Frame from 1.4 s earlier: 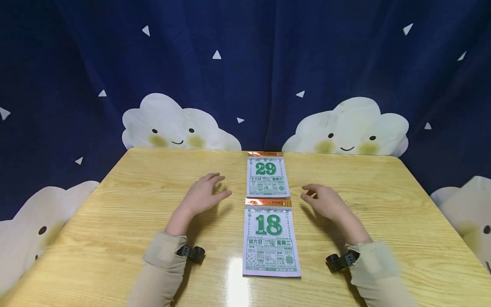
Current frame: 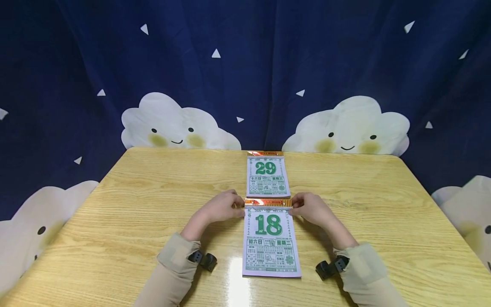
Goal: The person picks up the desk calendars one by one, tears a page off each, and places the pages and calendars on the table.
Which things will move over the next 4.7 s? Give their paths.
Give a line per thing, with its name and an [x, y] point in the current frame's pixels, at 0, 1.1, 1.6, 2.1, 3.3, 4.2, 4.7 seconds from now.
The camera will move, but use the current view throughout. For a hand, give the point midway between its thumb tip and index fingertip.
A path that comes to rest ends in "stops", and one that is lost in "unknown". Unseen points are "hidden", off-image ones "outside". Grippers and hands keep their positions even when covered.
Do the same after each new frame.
tear-off calendar with red and gold binding: [271, 237] [268, 220] [271, 210] [273, 197] [267, 190] stops
calendar page with green 18: [271, 240] [268, 224] [271, 214] [273, 202] [267, 194] [267, 189] [267, 187]
left hand: [247, 210] [246, 193] [250, 191] [252, 187] [247, 182] stops
right hand: [291, 208] [290, 189] [294, 179] [298, 168] [271, 213] [268, 220] [271, 214]

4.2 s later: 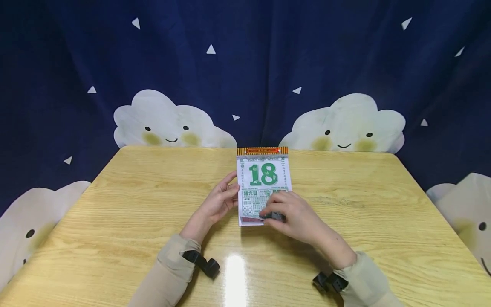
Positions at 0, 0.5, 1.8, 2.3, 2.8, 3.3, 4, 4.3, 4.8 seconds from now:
calendar page with green 18: [264, 188] [264, 187] [280, 170] [287, 169] [287, 168] [292, 167] [297, 169] [301, 159] [318, 143]
right hand: [265, 220] [268, 214] [299, 165] [310, 160] [305, 156] [308, 150] [314, 143] [326, 138] [352, 128]

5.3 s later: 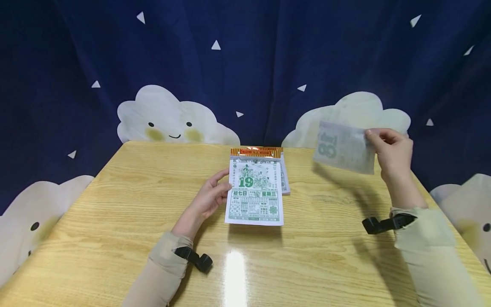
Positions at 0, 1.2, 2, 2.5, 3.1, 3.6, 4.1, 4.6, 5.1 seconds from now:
tear-off calendar with red and gold binding: [255, 185] [255, 206] [261, 227] [265, 230] stops
calendar page with green 18: [344, 148] [321, 189] [326, 209] [327, 214] [330, 220] [329, 224] [325, 228] stops
left hand: [235, 178] [239, 191] [245, 210] [246, 218] [246, 216] [244, 214] [243, 212] [240, 195] [243, 178]
right hand: [368, 132] [334, 187] [317, 225] [316, 236] [314, 245] [313, 249] [312, 242] [304, 207] [294, 184]

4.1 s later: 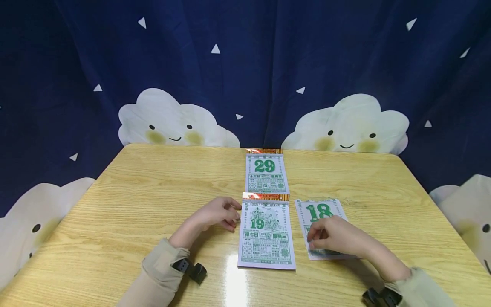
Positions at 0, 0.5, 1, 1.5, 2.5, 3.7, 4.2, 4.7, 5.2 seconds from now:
tear-off calendar with red and gold binding: [266, 171] [266, 171] [266, 171] [266, 171] [265, 170] [266, 158] [265, 161] [265, 165] [264, 166]
calendar page with green 29: [266, 173] [266, 173] [266, 173] [266, 173] [266, 173] [266, 162] [265, 165] [265, 169] [264, 170]
left hand: [242, 213] [239, 197] [242, 180] [246, 174] [250, 173] [245, 160] [242, 161] [242, 164] [242, 165]
right hand: [311, 243] [303, 208] [293, 185] [291, 174] [285, 175] [290, 163] [293, 164] [292, 169] [287, 171]

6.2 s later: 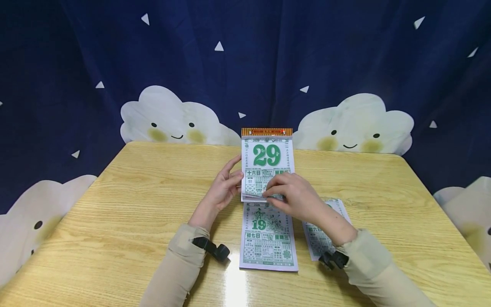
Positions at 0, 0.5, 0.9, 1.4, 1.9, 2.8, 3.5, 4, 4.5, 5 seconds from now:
tear-off calendar with red and gold binding: [268, 165] [269, 166] [269, 166] [267, 164] [267, 167] [267, 167] [270, 173] [273, 171] [274, 177] [277, 175]
calendar page with green 29: [268, 168] [269, 168] [269, 168] [267, 162] [281, 153] [291, 148] [297, 151] [302, 151] [303, 153] [308, 152]
left hand: [244, 165] [245, 165] [245, 165] [243, 164] [244, 164] [244, 163] [247, 167] [250, 167] [252, 169] [254, 169]
right hand: [267, 199] [270, 196] [271, 195] [280, 175] [299, 151] [315, 143] [313, 136] [317, 134] [318, 130] [321, 130]

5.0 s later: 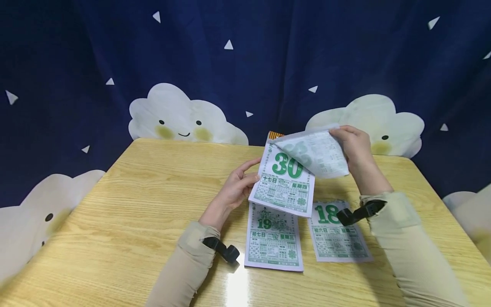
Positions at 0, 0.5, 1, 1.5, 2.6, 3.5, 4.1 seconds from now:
tear-off calendar with red and gold binding: [285, 175] [277, 168] [264, 159] [259, 158] [264, 159] [268, 167] [272, 170]
calendar page with green 29: [316, 153] [304, 156] [319, 136] [341, 136] [331, 157] [316, 169] [318, 178]
left hand: [261, 168] [255, 163] [241, 160] [238, 159] [246, 156] [252, 162] [254, 167]
right hand: [330, 130] [322, 138] [352, 131] [378, 129] [345, 144] [308, 180] [304, 189]

